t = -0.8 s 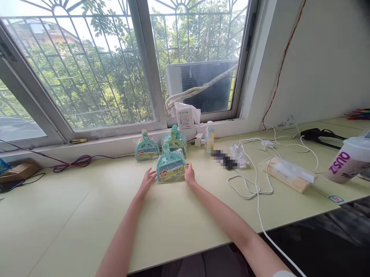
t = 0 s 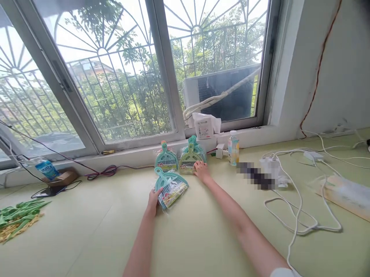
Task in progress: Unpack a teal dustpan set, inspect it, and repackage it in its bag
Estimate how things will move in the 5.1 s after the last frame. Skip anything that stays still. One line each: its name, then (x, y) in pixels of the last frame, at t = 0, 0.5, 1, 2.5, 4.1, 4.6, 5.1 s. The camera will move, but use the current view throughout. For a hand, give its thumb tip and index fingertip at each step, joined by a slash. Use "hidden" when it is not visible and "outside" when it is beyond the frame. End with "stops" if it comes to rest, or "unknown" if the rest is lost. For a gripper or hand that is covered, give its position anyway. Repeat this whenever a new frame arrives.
teal dustpan: (169, 185) (169, 185) (177, 183) (190, 178) (196, 189) (180, 185) (179, 188)
teal hand brush: (171, 187) (171, 187) (177, 184) (190, 179) (196, 189) (180, 187) (180, 190)
clear plastic bag: (171, 189) (171, 189) (179, 187) (193, 181) (150, 189) stops
yellow printed label card: (174, 196) (175, 195) (182, 194) (198, 189) (211, 196) (285, 193) (285, 193)
packaged green dustpan set: (191, 158) (193, 155) (197, 172) (201, 161) (201, 161) (201, 161) (193, 157)
left hand: (163, 186)/(161, 186) (164, 185)/(162, 184) (172, 187)/(171, 185) (185, 188)/(181, 179) (190, 187)/(190, 186) (168, 182)/(172, 183) (170, 184)/(172, 187)
right hand: (194, 170)/(193, 167) (197, 164)/(196, 162) (198, 186)/(193, 182) (209, 191)/(207, 189) (211, 188)/(214, 194) (214, 179)/(209, 181) (195, 168)/(191, 167)

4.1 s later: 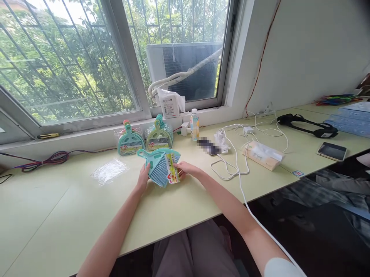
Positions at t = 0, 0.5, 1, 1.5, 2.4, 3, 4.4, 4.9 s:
teal dustpan: (159, 165) (144, 164) (144, 167) (145, 168) (144, 166) (163, 163) (166, 169) (185, 171)
teal hand brush: (160, 165) (145, 166) (145, 168) (146, 168) (144, 168) (162, 165) (191, 171) (184, 170)
yellow printed label card: (172, 168) (224, 158) stops
left hand: (152, 163)/(154, 163) (130, 163)/(136, 163) (134, 164)/(136, 167) (134, 164)/(138, 166) (135, 161)/(138, 163) (156, 173)/(155, 165) (143, 168)/(142, 162) (160, 172)/(162, 168)
right hand: (171, 161)/(174, 166) (174, 154)/(171, 157) (161, 147)/(157, 147) (162, 143)/(160, 140) (151, 166)/(150, 165) (159, 168)/(160, 162) (186, 167)/(188, 163) (177, 168)/(177, 167)

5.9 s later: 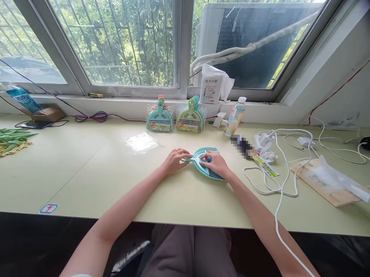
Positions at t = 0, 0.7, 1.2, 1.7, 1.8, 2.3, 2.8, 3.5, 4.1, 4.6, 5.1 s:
teal dustpan: (208, 164) (205, 163) (204, 164) (203, 163) (204, 162) (204, 158) (187, 146) stops
teal hand brush: (207, 162) (205, 162) (204, 162) (204, 162) (205, 161) (205, 162) (187, 148) stops
yellow printed label card: (265, 167) (265, 167) (265, 167) (265, 167) (265, 167) (265, 167) (264, 161) (261, 155) (269, 156) (271, 154) (258, 140)
left hand: (189, 162)/(193, 157) (183, 160)/(193, 159) (183, 160)/(190, 160) (183, 160)/(188, 162) (183, 160)/(188, 161) (198, 161)/(196, 149) (181, 147)/(181, 143) stops
right hand: (200, 162)/(201, 160) (197, 161)/(198, 160) (197, 162)/(197, 161) (197, 164)/(196, 162) (197, 163)/(196, 161) (204, 151)/(203, 151) unknown

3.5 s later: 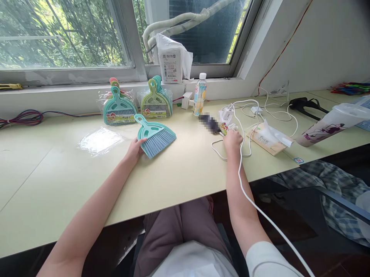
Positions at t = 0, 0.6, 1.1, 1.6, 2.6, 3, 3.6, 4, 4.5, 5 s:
yellow printed label card: (224, 129) (229, 129) (231, 127) (218, 116) (157, 150) (155, 141) (167, 141) (164, 140) (164, 139) (166, 138)
left hand: (147, 139)/(147, 136) (148, 139)/(148, 136) (148, 139)/(148, 137) (148, 139)/(148, 135) (157, 151)/(156, 138) (152, 146)/(145, 134) (159, 147)/(154, 137) (160, 147)/(154, 135) (161, 149)/(154, 135) (125, 141)/(118, 133)
right hand: (226, 137)/(227, 136) (223, 135)/(229, 134) (228, 133)/(235, 130) (217, 116)/(215, 118) (172, 139)/(173, 135) (160, 138)/(161, 138) (166, 136)/(166, 139) (162, 143)/(162, 140) (164, 143)/(164, 140) (165, 142)/(166, 139)

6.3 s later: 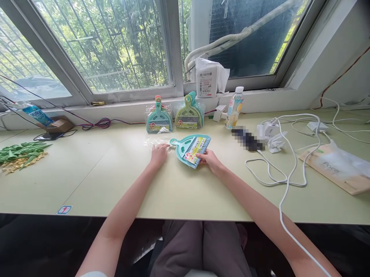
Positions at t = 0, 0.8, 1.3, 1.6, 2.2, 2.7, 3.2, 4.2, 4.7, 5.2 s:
teal dustpan: (191, 149) (188, 150) (191, 144) (193, 141) (190, 140) (196, 144) (190, 145) (189, 145) (191, 143) (191, 142)
teal hand brush: (192, 148) (188, 150) (191, 144) (194, 141) (190, 140) (196, 143) (191, 145) (189, 145) (192, 143) (192, 142)
clear plastic bag: (157, 143) (163, 129) (166, 122) (177, 131) (177, 130) (156, 125) (170, 136) (155, 121) (158, 123) (175, 131)
left hand: (164, 151)/(171, 145) (168, 144)/(172, 141) (163, 137)/(166, 134) (182, 149)/(185, 145) (182, 152)/(188, 147) (163, 142)/(161, 129) (172, 144)/(173, 135) (157, 137)/(152, 125) (164, 142)/(159, 127) (177, 151)/(182, 140)

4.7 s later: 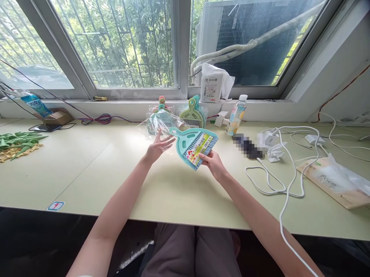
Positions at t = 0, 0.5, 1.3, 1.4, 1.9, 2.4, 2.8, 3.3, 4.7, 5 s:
teal dustpan: (194, 146) (194, 145) (194, 142) (195, 142) (197, 140) (194, 140) (197, 140) (200, 140) (184, 143) (188, 146)
teal hand brush: (194, 146) (194, 145) (195, 142) (195, 142) (197, 140) (195, 140) (197, 140) (200, 140) (185, 143) (189, 146)
clear plastic bag: (161, 123) (178, 133) (183, 133) (185, 134) (191, 136) (192, 136) (194, 138) (198, 141) (185, 146) (188, 149)
yellow printed label card: (201, 149) (200, 149) (200, 149) (201, 149) (203, 147) (200, 148) (202, 147) (203, 146) (186, 148) (190, 152)
left hand: (166, 143)/(162, 128) (178, 153)/(184, 142) (186, 156)/(193, 151) (188, 158)/(195, 155) (195, 156)/(188, 144) (187, 154)/(177, 141) (190, 152)/(181, 141) (197, 158)/(200, 154) (175, 147)/(180, 147) (181, 157)/(185, 152)
right hand: (198, 153)/(198, 149) (197, 153)/(197, 150) (198, 153)/(198, 148) (198, 152)/(199, 148) (199, 152)/(200, 148) (197, 153)/(198, 148) (199, 152)/(201, 148) (201, 151)/(203, 149) (203, 151)/(197, 148) (205, 149)/(201, 147)

